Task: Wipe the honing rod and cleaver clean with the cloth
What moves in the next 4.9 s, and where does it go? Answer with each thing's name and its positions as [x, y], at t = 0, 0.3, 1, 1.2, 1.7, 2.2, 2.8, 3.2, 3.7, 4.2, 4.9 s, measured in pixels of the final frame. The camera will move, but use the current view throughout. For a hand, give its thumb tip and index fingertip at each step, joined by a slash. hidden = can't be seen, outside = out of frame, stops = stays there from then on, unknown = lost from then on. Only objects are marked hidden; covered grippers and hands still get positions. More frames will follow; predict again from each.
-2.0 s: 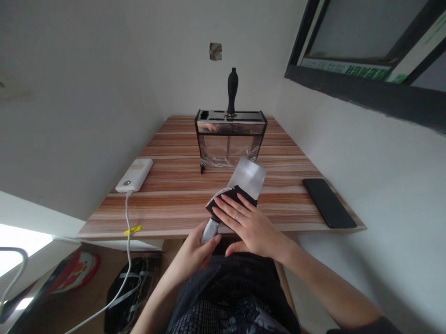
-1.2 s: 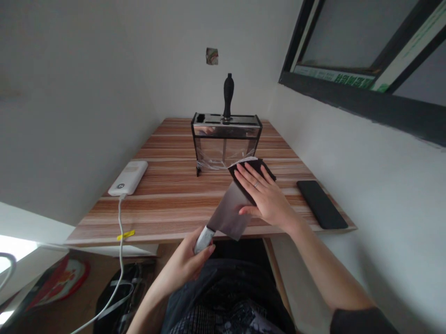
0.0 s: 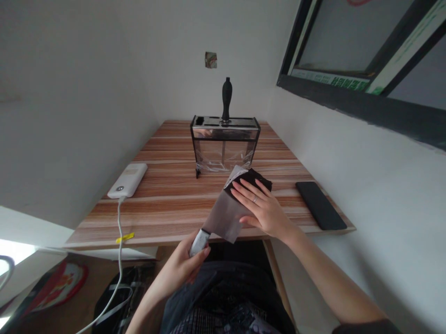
black cloth: [248, 187] [250, 185] [232, 210] [225, 217] [242, 184] [221, 221] [241, 186] [247, 174] [244, 185] [246, 190] [226, 211]
left hand: [211, 247]/[210, 238] [212, 249]/[210, 245] [215, 249]/[215, 240] [215, 248]/[214, 240] [216, 250]/[213, 244] [215, 247]/[212, 242] [216, 248]/[212, 248] [216, 250]/[212, 250] [215, 250]/[211, 251] [214, 248]/[208, 251] [216, 248]/[212, 247]
right hand: [237, 222]/[230, 192] [246, 198]/[237, 182] [227, 228]/[214, 216] [225, 236]/[211, 221] [236, 195]/[227, 180] [218, 236]/[204, 222] [238, 200]/[227, 184] [244, 183]/[233, 169] [242, 196]/[229, 183] [244, 204]/[232, 188] [226, 227]/[210, 216]

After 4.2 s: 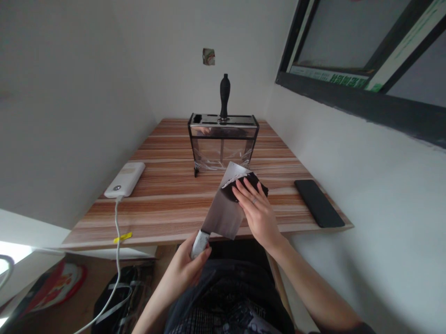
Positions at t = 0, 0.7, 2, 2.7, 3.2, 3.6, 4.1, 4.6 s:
steel cleaver: [226, 204] [229, 202] [230, 203] [231, 208] [233, 211] [231, 208] [228, 203] [231, 209]
black cloth: [245, 188] [225, 209] [227, 210] [233, 198] [246, 179] [235, 195] [221, 216] [242, 183]
left hand: [213, 247]/[207, 249] [215, 247]/[211, 246] [216, 248]/[211, 249] [219, 250]/[214, 251] [221, 252]/[215, 254] [220, 250]/[214, 251] [216, 246]/[213, 244] [219, 251]/[215, 252]
right hand: [243, 202]/[231, 186] [225, 226]/[209, 215] [228, 224]/[212, 212] [232, 213]/[217, 200] [242, 189]/[231, 174] [231, 209]/[219, 195] [218, 234]/[205, 221] [237, 195]/[225, 180]

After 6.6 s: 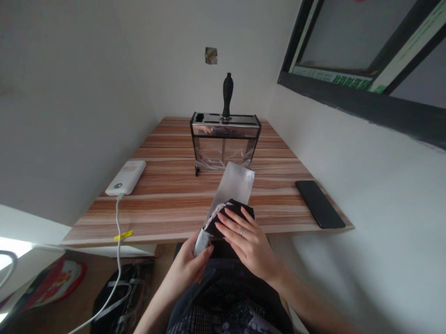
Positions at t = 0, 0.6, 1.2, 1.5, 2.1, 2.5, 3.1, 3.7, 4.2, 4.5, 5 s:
steel cleaver: [227, 200] [229, 207] [231, 204] [234, 212] [232, 206] [230, 200] [230, 205] [232, 207] [226, 201] [227, 200] [227, 204]
black cloth: [229, 218] [244, 186] [226, 217] [243, 189] [236, 207] [225, 219] [244, 183] [247, 188] [238, 204] [223, 218] [235, 194]
left hand: [215, 245]/[210, 247] [217, 248]/[212, 249] [218, 247]/[213, 247] [221, 251]/[216, 250] [220, 248]/[214, 248] [216, 244]/[215, 240] [219, 247]/[212, 249] [219, 248]/[214, 250] [216, 245]/[210, 246] stops
right hand: [229, 235]/[214, 224] [240, 204]/[229, 188] [226, 235]/[212, 219] [235, 197]/[232, 177] [227, 219]/[222, 195] [221, 232]/[210, 211] [235, 188]/[235, 167] [239, 194]/[237, 172] [230, 212]/[229, 189] [219, 233]/[208, 211] [228, 204]/[223, 182]

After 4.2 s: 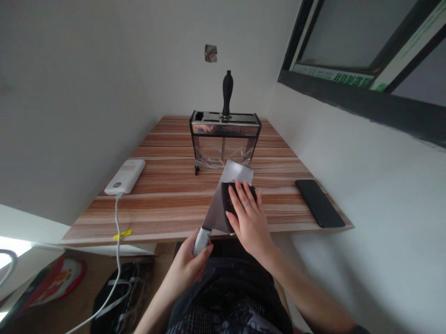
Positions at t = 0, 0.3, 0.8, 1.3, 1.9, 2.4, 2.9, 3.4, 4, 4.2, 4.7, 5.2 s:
steel cleaver: [226, 200] [227, 199] [227, 204] [227, 204] [227, 201] [228, 202] [227, 205] [229, 204] [228, 202] [226, 201] [219, 196] [217, 191]
black cloth: [238, 203] [222, 217] [234, 193] [234, 197] [230, 207] [243, 180] [240, 188] [245, 180] [252, 189] [255, 192] [252, 194] [257, 196]
left hand: [216, 244]/[210, 245] [214, 243]/[212, 238] [217, 244]/[212, 246] [217, 245]/[212, 246] [216, 244]/[213, 244] [216, 246]/[211, 247] [216, 246]/[211, 247] [215, 249]/[211, 244] [213, 242]/[209, 240] [211, 241]/[207, 243] [207, 237]/[203, 240] [199, 229]/[206, 236]
right hand: [229, 211]/[228, 188] [219, 232]/[208, 210] [227, 203]/[222, 181] [225, 205]/[223, 182] [223, 215]/[218, 192] [235, 185]/[234, 164] [233, 195]/[231, 174] [243, 184]/[243, 163] unknown

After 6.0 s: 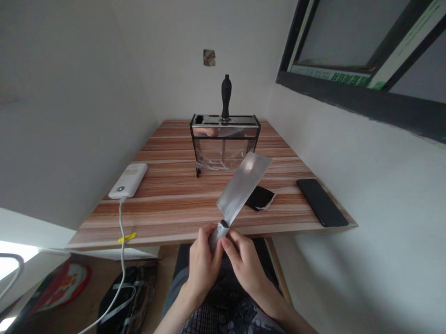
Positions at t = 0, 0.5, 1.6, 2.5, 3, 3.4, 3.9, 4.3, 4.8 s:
steel cleaver: [240, 192] [249, 195] [237, 200] [215, 195] [224, 197] [228, 202] stops
black cloth: [259, 198] [259, 198] [259, 198] [255, 195] [263, 195] [284, 191] [234, 219] [233, 217] [277, 195]
left hand: [220, 238]/[216, 230] [224, 237]/[217, 230] [239, 253]/[235, 260] [224, 241]/[219, 246] [230, 245]/[225, 248] [233, 250]/[226, 254] [235, 255]/[228, 257] stops
right hand: [222, 238]/[216, 239] [224, 233]/[222, 237] [234, 245]/[216, 239] [261, 193]/[267, 187] [265, 193]/[270, 192] [288, 195]/[287, 187] [242, 235]/[224, 222] [237, 234]/[219, 214] [281, 201]/[279, 190]

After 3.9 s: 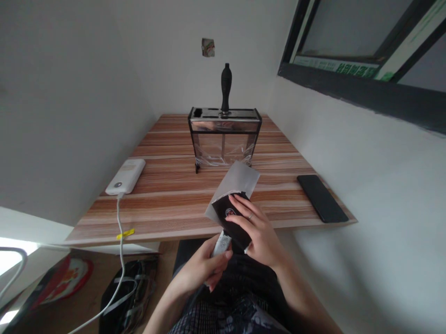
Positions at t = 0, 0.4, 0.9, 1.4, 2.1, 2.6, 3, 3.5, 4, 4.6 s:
black cloth: [234, 216] [234, 214] [279, 191] [233, 216] [241, 194] [248, 181] [233, 210] [224, 218] [246, 178] [237, 202]
right hand: [243, 232]/[224, 218] [238, 231]/[219, 210] [282, 197]/[281, 186] [228, 234]/[216, 213] [233, 209]/[225, 187] [236, 194]/[233, 172] [224, 227]/[214, 204] [219, 236]/[204, 216] [237, 189]/[229, 171] [228, 215]/[217, 195]

